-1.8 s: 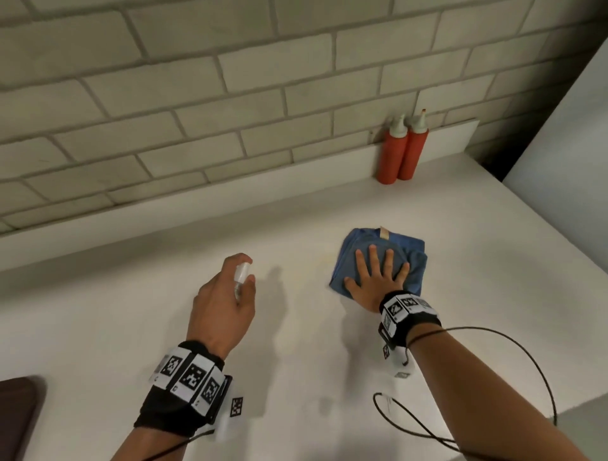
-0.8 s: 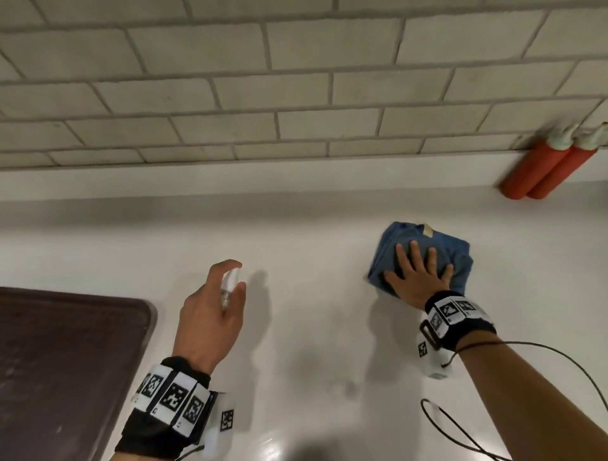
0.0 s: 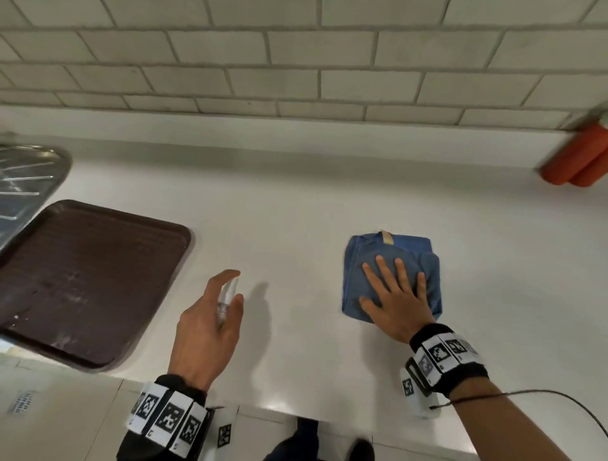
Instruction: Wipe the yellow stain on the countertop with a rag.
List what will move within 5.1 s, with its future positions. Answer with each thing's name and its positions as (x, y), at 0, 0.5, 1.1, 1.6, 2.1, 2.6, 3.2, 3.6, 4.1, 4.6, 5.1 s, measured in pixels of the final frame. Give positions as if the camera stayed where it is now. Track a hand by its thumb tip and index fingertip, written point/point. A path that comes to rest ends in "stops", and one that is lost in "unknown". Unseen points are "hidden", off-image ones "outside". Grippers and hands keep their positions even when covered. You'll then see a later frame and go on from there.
blue rag: (391, 276) (535, 376) (293, 339) (253, 251) (391, 239) (398, 205) (447, 211) (367, 198) (415, 237) (302, 288) (352, 294)
small clear spray bottle: (226, 299) (292, 369) (169, 342) (143, 291) (220, 239) (296, 221) (342, 203) (305, 192) (297, 227) (203, 254) (165, 283)
left hand: (239, 295)/(238, 275) (308, 364)/(309, 337) (183, 339)/(183, 310) (152, 288)/(156, 265) (231, 239)/(227, 211) (307, 222)/(304, 193) (353, 205)/(350, 178) (319, 193)/(315, 168) (307, 229)/(306, 200) (218, 255)/(216, 232) (178, 285)/(179, 262)
right hand: (361, 298)/(364, 263) (492, 393)/(501, 347) (258, 387)/(269, 342) (221, 274)/(234, 245) (354, 253)/(367, 226) (365, 219)/(377, 197) (417, 228)/(420, 203) (343, 217)/(343, 195) (388, 265)/(385, 235) (278, 322)/(275, 287) (312, 313)/(331, 279)

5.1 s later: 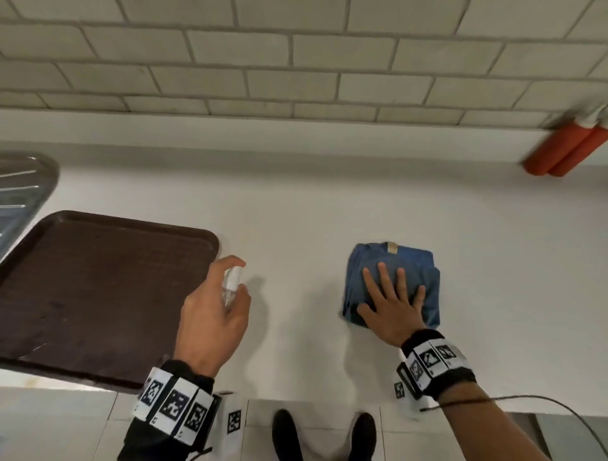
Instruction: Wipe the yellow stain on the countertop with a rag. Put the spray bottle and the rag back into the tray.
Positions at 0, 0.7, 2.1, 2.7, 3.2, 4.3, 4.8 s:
blue rag: (392, 283) (492, 344) (396, 355) (293, 320) (171, 283) (161, 288) (164, 265)
small clear spray bottle: (231, 286) (302, 349) (397, 393) (158, 334) (37, 283) (59, 248) (55, 251)
left hand: (243, 288)/(243, 264) (305, 338)/(304, 320) (393, 377)/(394, 346) (192, 325)/(189, 305) (65, 282)/(60, 262) (74, 244)/(65, 231) (121, 287)/(104, 268)
right hand: (357, 306)/(367, 272) (477, 374)/(470, 329) (448, 388)/(451, 375) (280, 303)/(278, 303) (109, 250)/(114, 251) (165, 287)/(178, 270) (229, 318)/(229, 310)

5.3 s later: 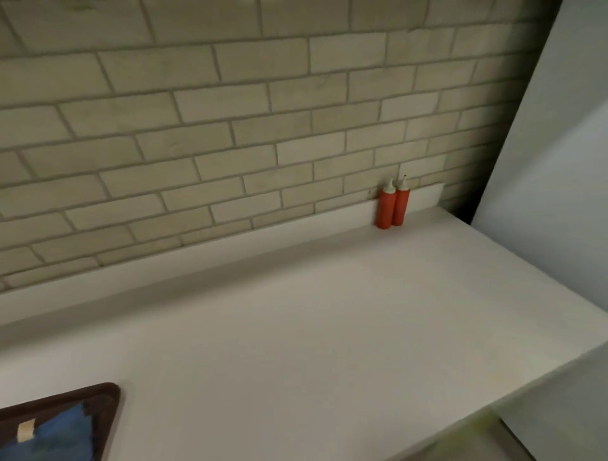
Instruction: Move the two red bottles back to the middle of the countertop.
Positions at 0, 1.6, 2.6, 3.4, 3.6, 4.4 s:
red squeeze bottle with white tip: (386, 207) (386, 207) (387, 205) (347, 236) (308, 266) (240, 242)
red squeeze bottle with red tip: (401, 203) (401, 203) (403, 200) (392, 207) (359, 228) (268, 234)

